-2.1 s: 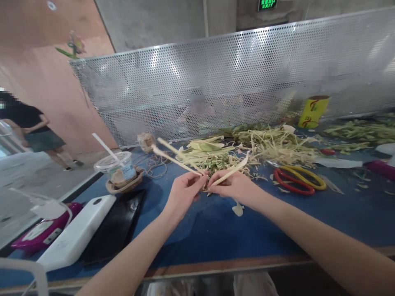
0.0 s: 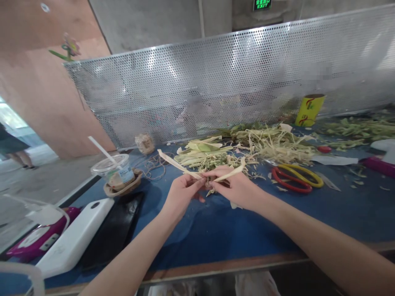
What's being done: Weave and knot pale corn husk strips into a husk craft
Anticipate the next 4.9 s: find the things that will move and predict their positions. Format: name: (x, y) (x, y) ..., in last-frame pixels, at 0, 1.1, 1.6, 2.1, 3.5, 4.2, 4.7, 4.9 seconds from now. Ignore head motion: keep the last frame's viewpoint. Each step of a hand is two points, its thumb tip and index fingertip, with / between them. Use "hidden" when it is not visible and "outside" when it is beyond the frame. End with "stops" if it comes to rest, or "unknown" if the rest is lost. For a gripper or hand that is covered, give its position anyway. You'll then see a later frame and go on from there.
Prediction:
knotted pale corn husk strips: (206, 179) (206, 182) (207, 180) (206, 184) (215, 184) (213, 185) (214, 188) (215, 189)
left hand: (210, 179)/(209, 180) (209, 180)/(205, 180) (210, 184)/(205, 176) (211, 186)/(208, 186) (220, 194)/(217, 179) (222, 193)/(219, 195) (218, 186)/(219, 193) (213, 179)/(220, 187)
right hand: (213, 183)/(200, 175) (210, 189)/(209, 193) (211, 180)/(219, 187) (213, 190)/(208, 185) (213, 176)/(219, 176) (212, 181)/(206, 183) (216, 182)/(205, 182) (214, 184)/(203, 174)

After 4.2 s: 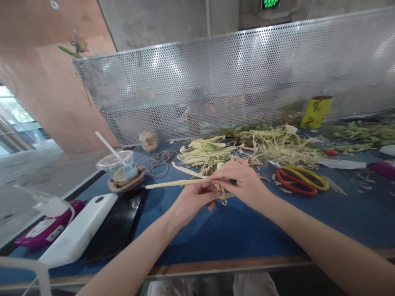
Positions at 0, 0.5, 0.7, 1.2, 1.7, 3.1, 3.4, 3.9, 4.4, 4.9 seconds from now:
knotted pale corn husk strips: (217, 184) (218, 187) (220, 188) (226, 190) (218, 191) (215, 183) (214, 183) (216, 183) (215, 179) (217, 176)
left hand: (226, 192)/(223, 194) (222, 185)/(223, 192) (218, 177)/(225, 186) (225, 188)/(229, 199) (222, 186)/(224, 189) (216, 185)/(218, 178) (216, 190)/(217, 174) (217, 189)/(217, 175) (215, 182)/(214, 170) (216, 178)/(196, 154)
right hand: (216, 180)/(210, 181) (220, 181)/(209, 181) (218, 183)/(207, 172) (230, 164)/(215, 154) (216, 197)/(211, 193) (223, 181)/(220, 186) (226, 181)/(219, 185) (227, 179)/(222, 187) (222, 174)/(222, 157) (210, 187)/(206, 164)

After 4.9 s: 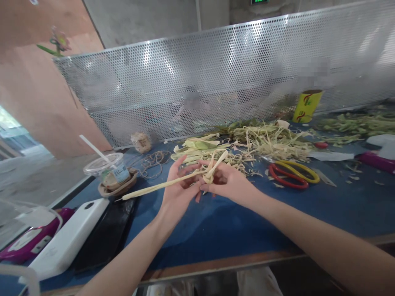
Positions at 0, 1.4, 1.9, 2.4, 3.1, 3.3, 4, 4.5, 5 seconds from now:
knotted pale corn husk strips: (208, 175) (225, 159) (213, 164) (211, 171) (211, 170) (212, 168) (219, 164) (220, 158) (212, 171)
left hand: (207, 178)/(187, 154) (188, 175)/(175, 165) (203, 180)/(210, 165) (201, 177)/(204, 172) (201, 178)/(208, 173) (201, 175)/(197, 166) (209, 187)/(228, 178) (206, 185)/(203, 176) (200, 172)/(207, 170)
right hand: (201, 188)/(198, 164) (214, 163)/(212, 160) (211, 169)/(205, 159) (206, 180)/(203, 171) (206, 179)/(200, 166) (207, 175)/(204, 166) (210, 170)/(214, 163) (215, 161)/(218, 156) (207, 177)/(210, 177)

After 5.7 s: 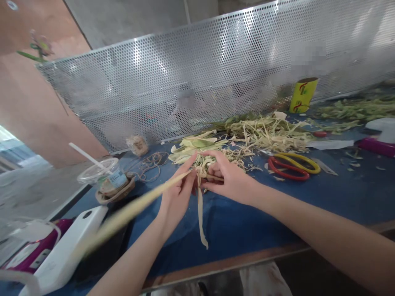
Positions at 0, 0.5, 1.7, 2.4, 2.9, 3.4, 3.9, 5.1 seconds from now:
left hand: (196, 171)/(195, 155) (205, 176)/(207, 169) (197, 172)/(195, 174) (199, 173)/(200, 168) (202, 176)/(189, 152) (202, 179)/(195, 155) (202, 180)/(202, 185) (210, 185)/(199, 163)
right hand: (203, 183)/(199, 157) (207, 181)/(198, 159) (216, 161)/(212, 166) (208, 169)/(215, 160) (201, 184)/(193, 167) (202, 186)/(195, 177) (201, 181)/(203, 175) (205, 172)/(210, 175)

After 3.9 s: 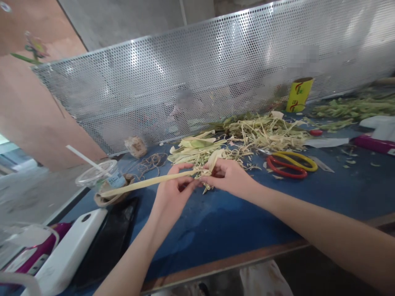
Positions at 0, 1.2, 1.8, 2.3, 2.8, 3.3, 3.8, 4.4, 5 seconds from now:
knotted pale corn husk strips: (204, 172) (206, 167) (203, 172) (204, 171) (205, 175) (203, 177) (199, 175) (192, 174) (202, 177)
left hand: (201, 179)/(202, 185) (210, 184)/(199, 163) (207, 177)/(209, 172) (208, 178)/(207, 169) (210, 182)/(213, 182) (213, 185)/(215, 185) (207, 180)/(203, 180) (194, 170)/(197, 176) (201, 172)/(207, 181)
right hand: (201, 181)/(203, 175) (204, 172)/(209, 175) (203, 171)/(208, 177) (208, 165)/(215, 179) (210, 167)/(217, 181) (202, 176)/(206, 186) (204, 173)/(202, 172) (211, 178)/(215, 187) (208, 176)/(211, 187)

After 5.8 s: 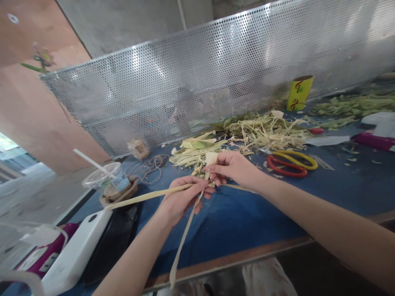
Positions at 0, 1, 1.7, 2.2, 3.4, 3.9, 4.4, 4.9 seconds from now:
knotted pale corn husk strips: (207, 178) (200, 175) (202, 173) (203, 173) (199, 178) (199, 177) (197, 176) (192, 172)
left hand: (210, 182)/(208, 187) (198, 173)/(191, 180) (210, 187)/(197, 167) (206, 182)/(195, 173) (195, 169)/(203, 177) (205, 178)/(205, 185) (202, 176)/(202, 185) (198, 174)/(199, 174)
right hand: (205, 171)/(211, 175) (202, 183)/(206, 185) (200, 180)/(205, 179) (208, 167)/(207, 178) (204, 184)/(208, 174) (209, 184)/(210, 177) (206, 180)/(203, 179) (210, 182)/(195, 167)

